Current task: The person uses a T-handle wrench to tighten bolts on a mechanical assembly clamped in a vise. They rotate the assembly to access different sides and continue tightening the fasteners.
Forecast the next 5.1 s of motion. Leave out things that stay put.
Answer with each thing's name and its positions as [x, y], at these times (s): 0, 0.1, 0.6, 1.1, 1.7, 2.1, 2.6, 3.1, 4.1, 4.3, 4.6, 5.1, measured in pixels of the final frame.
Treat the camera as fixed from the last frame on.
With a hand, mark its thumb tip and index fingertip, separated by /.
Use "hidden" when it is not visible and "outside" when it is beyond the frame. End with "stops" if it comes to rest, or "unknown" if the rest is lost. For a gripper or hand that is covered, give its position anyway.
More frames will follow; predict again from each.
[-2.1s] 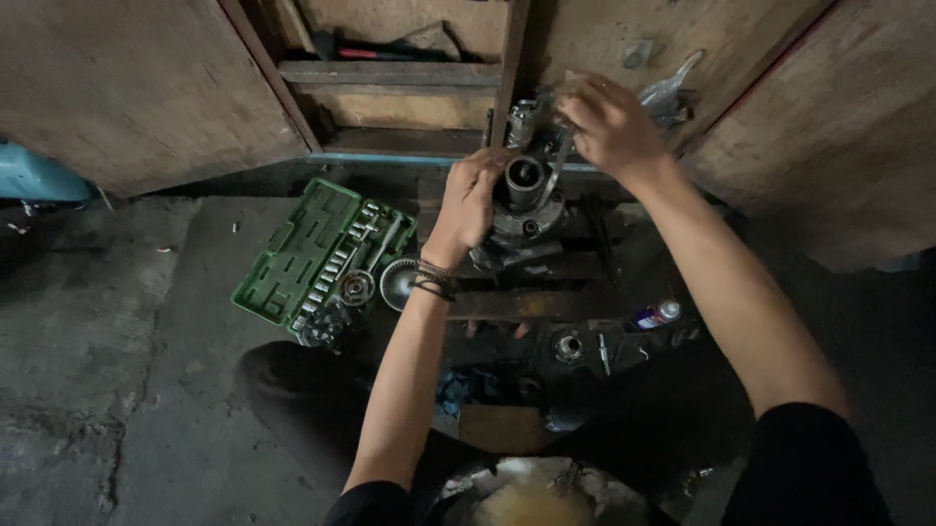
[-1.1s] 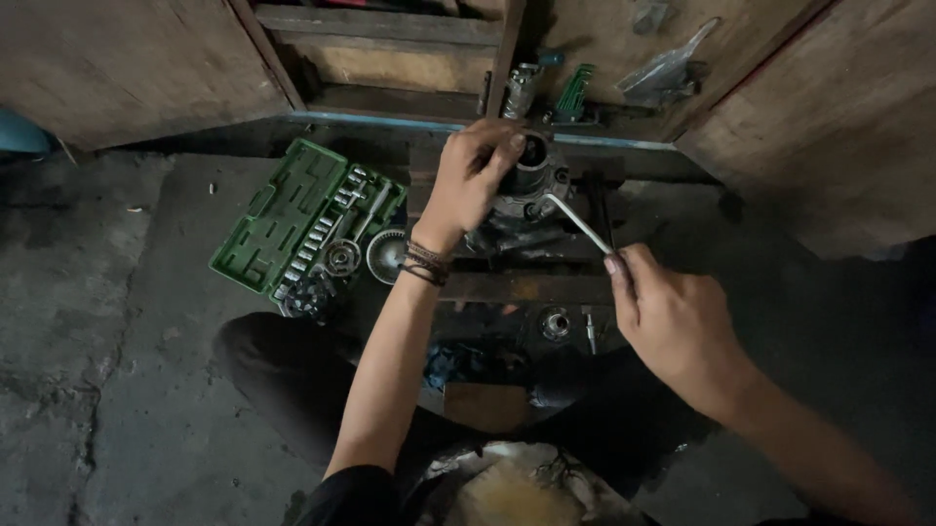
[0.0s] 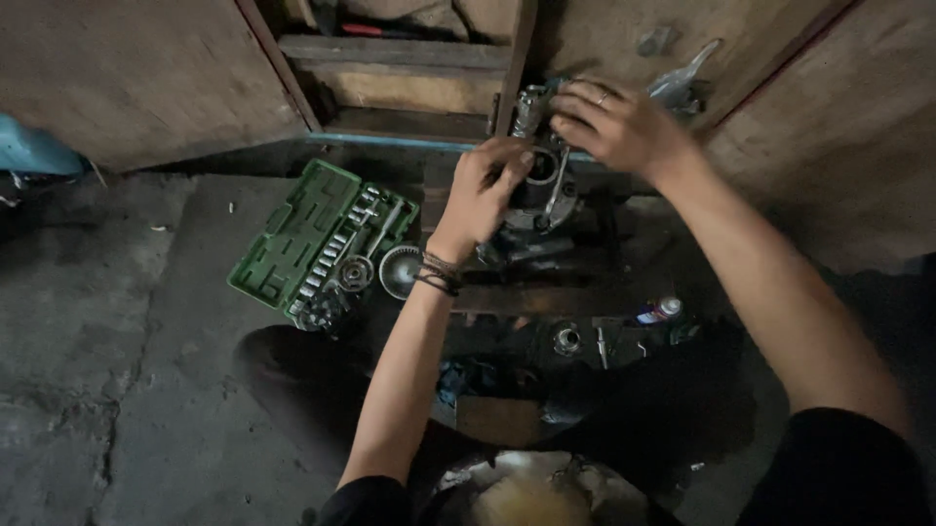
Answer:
silver L-shaped hex wrench: [560, 174] [559, 174] [576, 146] [612, 214] [577, 254] [587, 197] [563, 171] [566, 175] [596, 241] [587, 248] [580, 249] [574, 259]
left hand: [526, 160]/[529, 151] [522, 161]/[528, 153] [520, 163]/[528, 153] [529, 160]/[531, 168] [527, 159]/[533, 167] [528, 161]/[532, 168] [525, 169]/[531, 162] [524, 170]/[532, 160] [528, 160]/[535, 172] [529, 166]/[532, 177] [528, 164]/[539, 168] [524, 173]/[537, 160]
right hand: [565, 120]/[556, 115] [564, 120]/[552, 115] [591, 102]/[594, 102] [638, 256]/[646, 249] [604, 295]/[617, 295] [642, 176]/[619, 163] [578, 108]/[553, 102] [584, 122]/[575, 114] [621, 287]/[624, 277] [616, 296]/[615, 287] [609, 297]/[606, 288] [598, 309]/[602, 294]

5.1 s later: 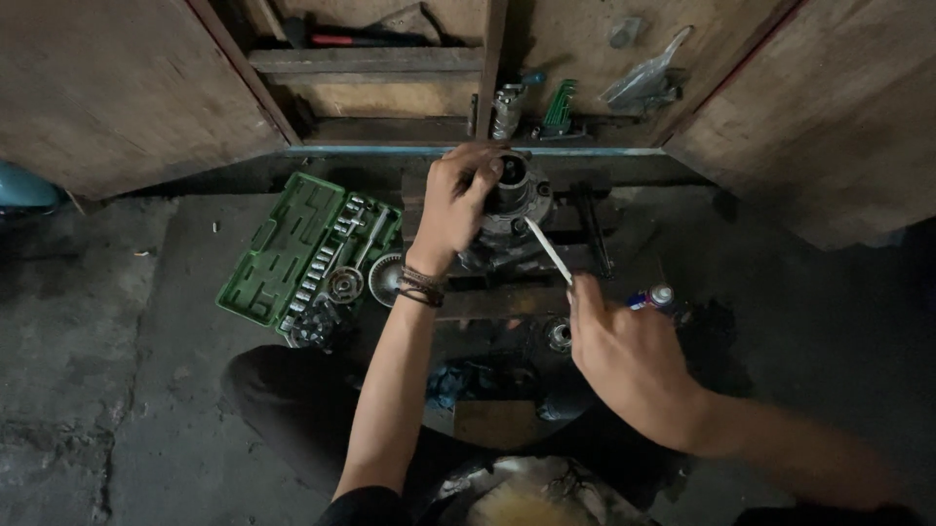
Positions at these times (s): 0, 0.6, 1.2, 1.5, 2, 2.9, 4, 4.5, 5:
silver L-shaped hex wrench: [551, 253] [542, 170] [540, 159] [556, 130] [584, 219] [555, 244] [532, 176] [536, 152] [599, 186]
right hand: [578, 301]/[581, 287] [587, 140]/[558, 122] [552, 103]/[541, 90] [597, 161]/[599, 154] [624, 267]/[619, 253] [591, 310]/[589, 261] [575, 131]/[537, 119] [562, 104]/[530, 75] [627, 227]/[620, 228]

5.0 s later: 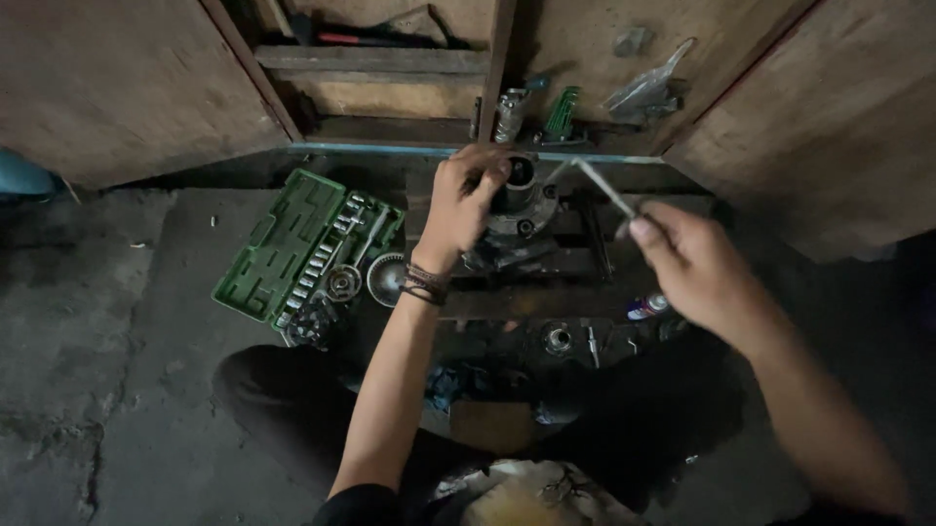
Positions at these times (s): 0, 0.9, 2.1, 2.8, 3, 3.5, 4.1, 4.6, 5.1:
silver L-shaped hex wrench: [607, 190] [559, 242] [546, 244] [558, 240] [563, 236] [560, 194] [536, 176] [597, 153] [574, 235]
right hand: [634, 231]/[627, 232] [591, 299]/[563, 249] [578, 325]/[569, 245] [603, 300]/[582, 243] [610, 292]/[590, 241] [615, 175]/[587, 163] [547, 122]/[524, 103] [619, 194]/[614, 194] [606, 281]/[593, 250]

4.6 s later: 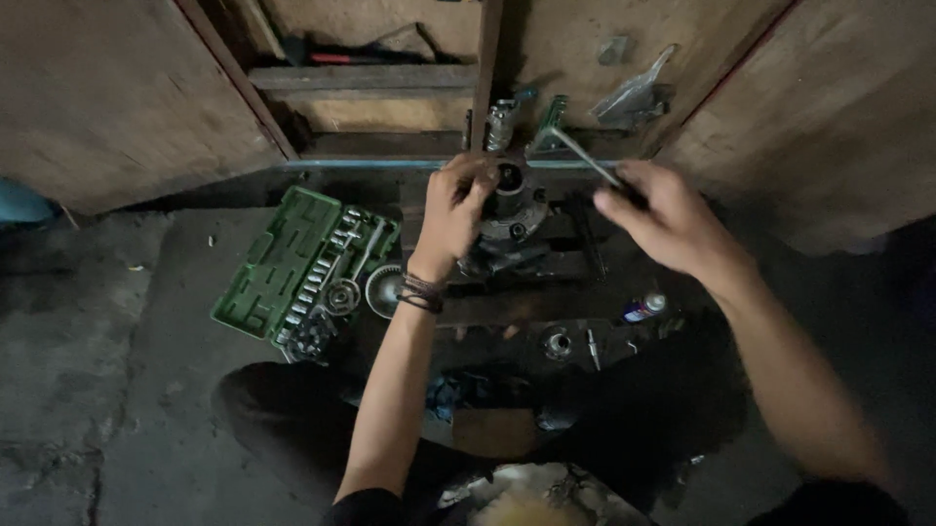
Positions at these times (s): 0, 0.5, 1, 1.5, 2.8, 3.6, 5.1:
silver L-shaped hex wrench: [585, 158] [565, 238] [551, 243] [547, 251] [552, 254] [514, 278] [545, 175]
left hand: [491, 171]/[499, 183] [489, 165]/[502, 182] [493, 168]/[501, 178] [494, 182]/[501, 174] [535, 223]/[544, 222] [514, 227]/[531, 228] [518, 207]/[516, 183]
right hand: [607, 197]/[603, 197] [598, 282]/[585, 252] [580, 288]/[566, 256] [583, 324]/[575, 260] [565, 314]/[566, 271] [495, 305]/[472, 310] [582, 165]/[579, 153]

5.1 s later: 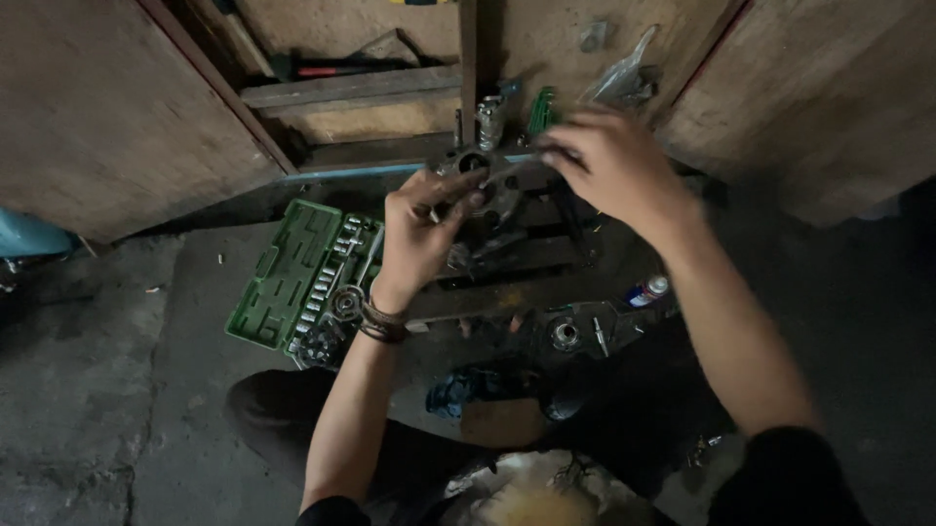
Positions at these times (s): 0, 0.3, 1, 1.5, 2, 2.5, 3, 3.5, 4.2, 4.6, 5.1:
silver L-shaped hex wrench: [515, 167] [534, 228] [495, 266] [484, 261] [478, 264] [539, 201] [487, 169] [485, 172] [504, 158] [525, 200] [527, 222]
left hand: [483, 200]/[479, 176] [493, 210]/[501, 189] [474, 216]/[496, 199] [483, 218]/[505, 197] [477, 226]/[499, 200] [483, 225]/[491, 199] [482, 227]/[476, 192] [479, 225]/[474, 200] [481, 212]/[480, 185] [471, 204]/[474, 181] [471, 218]/[477, 196]
right hand: [549, 154]/[547, 142] [567, 268]/[558, 257] [485, 318]/[470, 305] [463, 298]/[450, 298] [449, 304]/[433, 298] [579, 209]/[579, 200] [501, 118]/[483, 106] [499, 118]/[480, 104] [528, 117]/[503, 106] [576, 220]/[574, 196] [573, 247]/[572, 241]

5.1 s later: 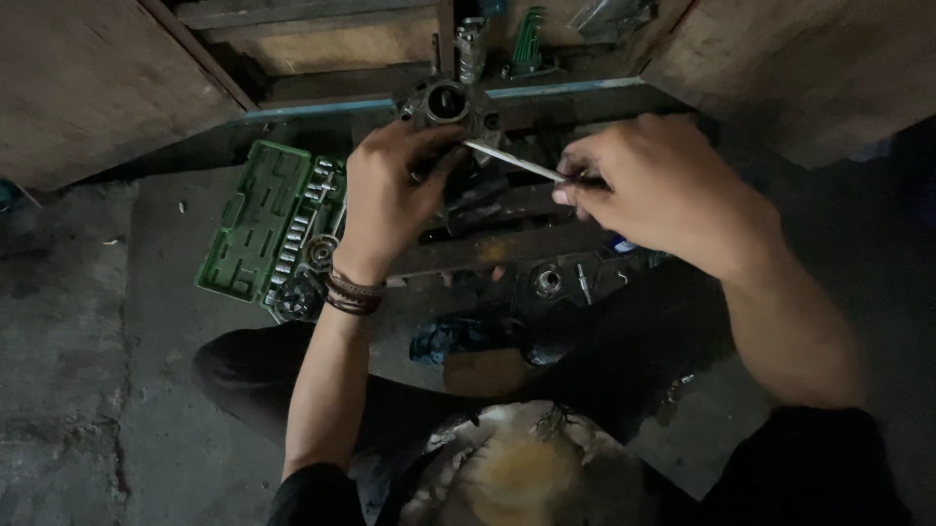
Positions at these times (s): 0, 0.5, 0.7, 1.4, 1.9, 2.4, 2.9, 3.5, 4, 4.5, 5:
silver L-shaped hex wrench: [519, 162] [521, 180] [516, 188] [482, 97] [478, 87] [468, 90] [521, 130] [511, 174] [523, 118] [470, 80] [470, 82]
left hand: [454, 158]/[460, 131] [453, 171]/[464, 141] [447, 177]/[465, 141] [461, 162]/[453, 135] [458, 161]/[452, 131] [458, 154]/[450, 129] [441, 152]/[444, 122] [453, 154]/[457, 127] [453, 156]/[454, 127] [454, 168]/[448, 124] [458, 152]/[449, 122]
right hand: [573, 190]/[571, 183] [568, 219]/[569, 215] [559, 237]/[564, 237] [515, 50]/[484, 37] [491, 31]/[452, 14] [466, 32]/[438, 4] [582, 144]/[570, 124] [551, 221]/[565, 232] [580, 119]/[570, 98] [479, 24]/[454, 9] [484, 30]/[457, 6]

